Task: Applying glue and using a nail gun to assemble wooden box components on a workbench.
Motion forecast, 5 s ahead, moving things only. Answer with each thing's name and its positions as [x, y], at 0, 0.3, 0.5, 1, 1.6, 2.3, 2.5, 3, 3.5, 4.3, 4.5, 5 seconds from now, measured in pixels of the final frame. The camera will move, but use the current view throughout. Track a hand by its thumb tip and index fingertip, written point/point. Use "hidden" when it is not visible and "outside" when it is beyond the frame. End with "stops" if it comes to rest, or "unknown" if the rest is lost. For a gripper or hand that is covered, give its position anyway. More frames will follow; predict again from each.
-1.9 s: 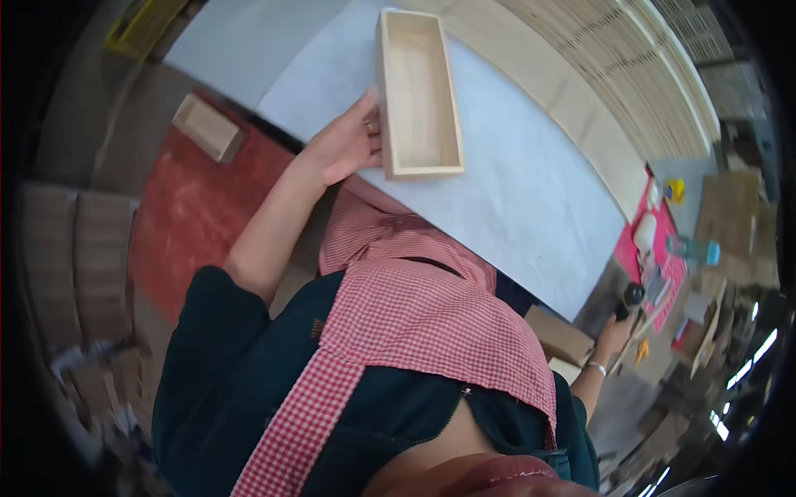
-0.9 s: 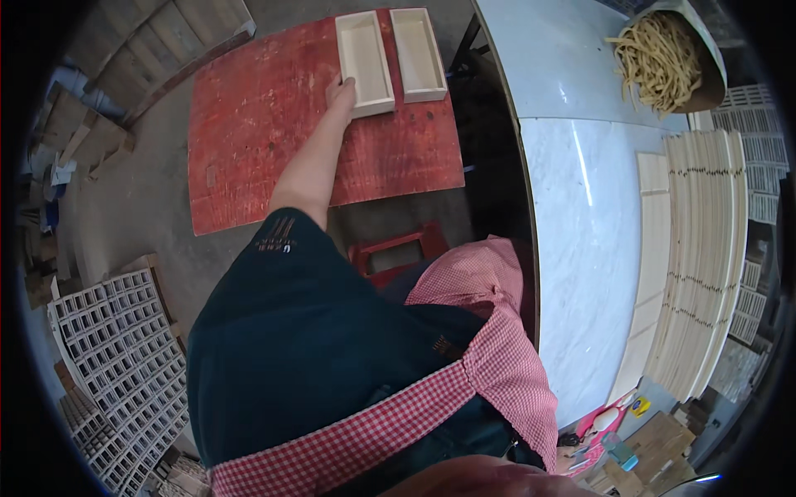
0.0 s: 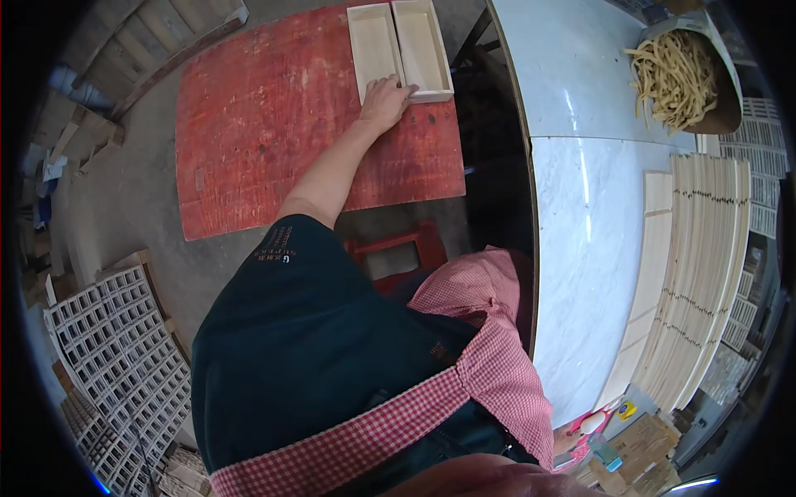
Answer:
open wooden box: [376, 52] [390, 49] [368, 43] [402, 64] stops
grooved wooden strip that folds into a frame: [647, 280] [647, 280] [647, 280] [629, 298] [593, 285] [604, 308] [611, 286] [589, 318] [590, 325] stops
left hand: [405, 98]/[414, 86] [408, 91]/[412, 88] [385, 78]/[391, 69] [491, 45]/[500, 6] [627, 139]/[630, 147] [602, 217]/[604, 218] [613, 227]/[608, 221] [607, 270]/[602, 267] [612, 274]/[607, 270] [571, 300]/[615, 272] [573, 298]/[621, 277] [571, 293]/[611, 269]
right hand: [577, 424]/[580, 429] [568, 424]/[571, 428] [583, 399]/[593, 401] [591, 377]/[600, 367] [582, 389]/[586, 388] [575, 374]/[580, 366] [576, 352]/[574, 350] [577, 337]/[588, 340] [579, 327]/[583, 332] [580, 327]/[583, 333] [580, 326]/[585, 330] [586, 290]/[586, 311]

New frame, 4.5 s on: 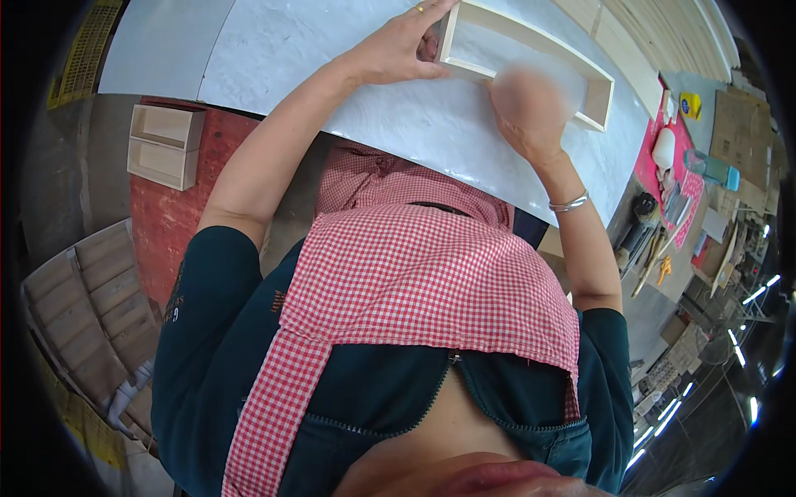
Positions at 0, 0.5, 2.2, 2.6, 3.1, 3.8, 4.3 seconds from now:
pneumatic nail gun: [641, 221] [641, 221] [656, 226] [594, 200] [560, 163] [562, 157] [559, 166]
grooved wooden strip that folds into a frame: [526, 66] [527, 66] [533, 59] [546, 70] [549, 67] [548, 64] [559, 66]
left hand: [441, 73]/outside [437, 70]/[448, 2] [454, 72]/[455, 11] [495, 93]/[485, 51] [495, 96]/[486, 54] [497, 84]/[486, 57] [514, 72]/[498, 59]
right hand: [492, 82]/[506, 78] [435, 53]/[467, 65] [646, 228]/[647, 238] [564, 222]/[591, 207] [521, 191]/[550, 165] stops

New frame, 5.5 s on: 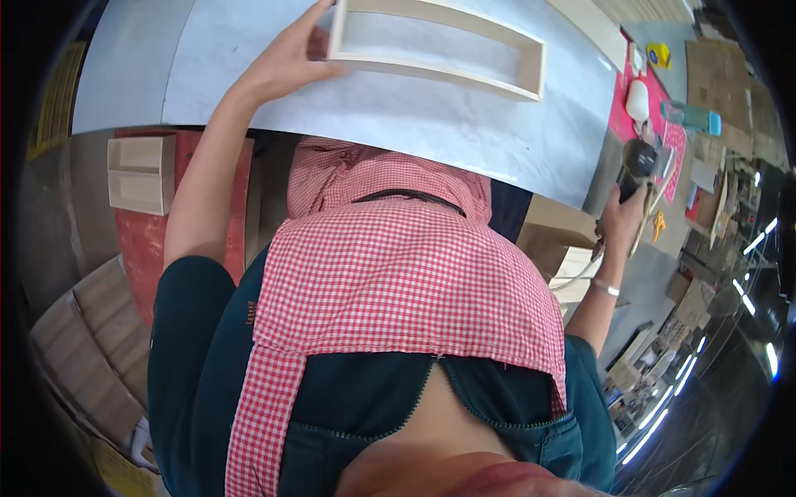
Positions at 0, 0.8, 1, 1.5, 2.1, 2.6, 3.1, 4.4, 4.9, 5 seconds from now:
pneumatic nail gun: [636, 174] [621, 184] stops
grooved wooden strip that folds into a frame: [438, 47] [448, 48] [441, 46] [443, 45] [427, 31] [424, 27] [420, 44] [438, 45] stops
white glue bottle with red nozzle: [638, 99] [638, 97] [638, 98] [673, 102] [437, 53] [429, 42] [433, 5] [584, 83] [597, 104] [599, 107]
left hand: [353, 71]/[346, 13] [428, 105]/[449, 68] [422, 101]/[442, 64] [442, 105]/[461, 71] [452, 135]/[457, 98] [451, 136]/[454, 101] [452, 134]/[458, 101] [440, 133]/[445, 102] stops
right hand: [618, 188]/[633, 180] [628, 91]/[646, 108] [628, 91]/[640, 110] [677, 106]/[673, 114] [442, 62]/[466, 21] [424, 55]/[455, 8] [425, 11]/outside [581, 83]/[611, 78] [594, 99]/[623, 98] [595, 107]/[625, 104]

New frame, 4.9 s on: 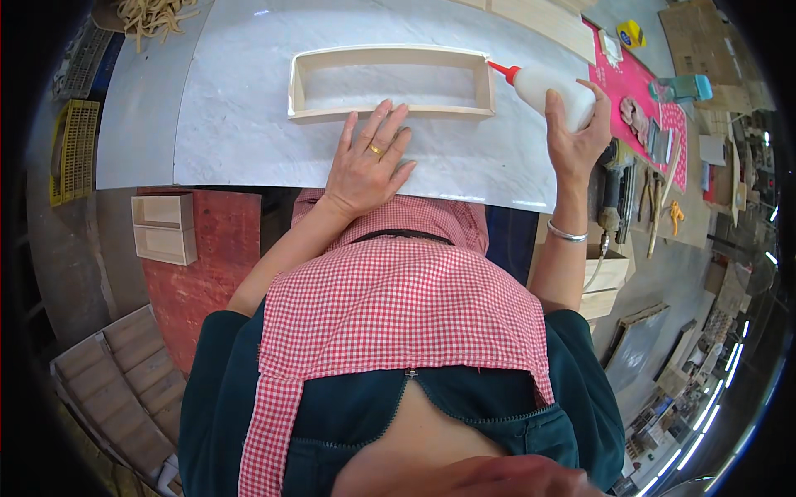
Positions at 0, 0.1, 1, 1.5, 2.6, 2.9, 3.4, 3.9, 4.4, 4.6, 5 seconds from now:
grooved wooden strip that folds into a frame: [392, 82] [391, 81] [388, 81] [388, 81] [388, 81] [388, 81] [388, 81] [388, 81] [377, 79] [371, 87] [375, 101]
white glue bottle with red nozzle: [551, 96] [553, 98] [391, 110] [405, 113] [557, 146] [552, 103] [611, 83] [617, 87] stops
left hand: [410, 162]/[407, 133] [409, 163]/[408, 133] [415, 166]/[410, 141] [413, 165]/[407, 143] [407, 163]/[403, 144] [405, 165]/[402, 145] [399, 172]/[398, 149] [382, 171]/[390, 150] [339, 113]/[368, 69] [332, 123]/[360, 80] [337, 142]/[357, 96]
right hand: [549, 93]/[580, 81] [552, 100]/[583, 88] [390, 121]/[419, 81] [395, 117]/[426, 79] [558, 141]/[586, 131] [554, 101]/[581, 94] [609, 85]/[628, 97] [631, 143]/[634, 151] [576, 294]/[564, 313] [571, 293]/[562, 311] [580, 300]/[575, 314]

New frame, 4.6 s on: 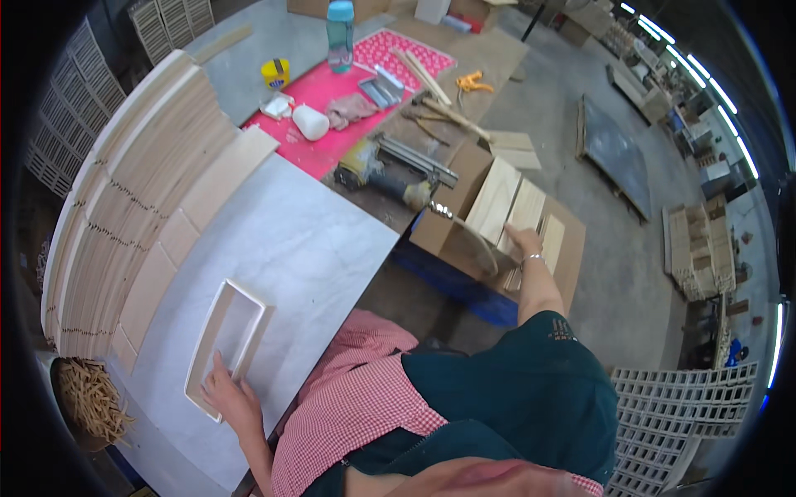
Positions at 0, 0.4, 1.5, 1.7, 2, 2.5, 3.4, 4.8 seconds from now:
grooved wooden strip that folds into a frame: [229, 348] [238, 353] [253, 371] [253, 367] [254, 373] [252, 378] [258, 367] [255, 381]
flat wooden base panel: [524, 216] [524, 212] [223, 367] [226, 366] [227, 372] [225, 375] [230, 359] [234, 353]
left hand: [240, 389]/[217, 357] [254, 395]/[226, 368] [228, 416]/[216, 415] [225, 416]/[215, 416] [226, 420]/[217, 419] [226, 422]/[218, 422] [228, 423]/[222, 422] [280, 311]/[251, 307]
right hand: [507, 227]/[523, 239] [517, 220]/[532, 228] [267, 313]/[217, 314] [272, 313]/[222, 312] [273, 319]/[230, 314] [270, 328]/[225, 316] [293, 303]/[291, 301] [250, 270]/[252, 267]

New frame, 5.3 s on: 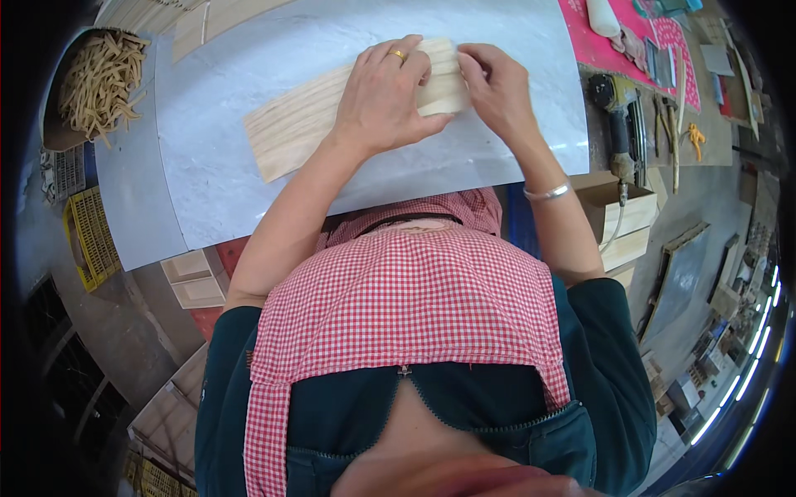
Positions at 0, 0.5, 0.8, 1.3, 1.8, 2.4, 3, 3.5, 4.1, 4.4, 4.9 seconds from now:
pneumatic nail gun: [617, 119] [617, 119] [617, 119] [614, 102] [568, 136] [536, 137] [526, 100] [525, 96] [511, 105] [513, 92] [495, 40]
grooved wooden strip that folds into a frame: [317, 159] [312, 155] [300, 169] [301, 166] hidden hidden hidden hidden hidden hidden hidden
left hand: [440, 111]/[419, 83] [441, 108]/[418, 79] [438, 110]/[416, 83] [436, 108]/[418, 82] [449, 109]/[431, 60] [454, 105]/[436, 61] [456, 108]/[438, 68] [452, 103]/[432, 64] stops
right hand: [466, 66]/[463, 59] [477, 113]/[474, 108] [484, 114]/[482, 108] [615, 129]/[630, 120] [565, 152]/[578, 149] [536, 156]/[548, 159] [526, 122]/[540, 127] [527, 124]/[540, 131] [516, 127]/[525, 143] [520, 116]/[530, 132] [508, 69]/[528, 80]

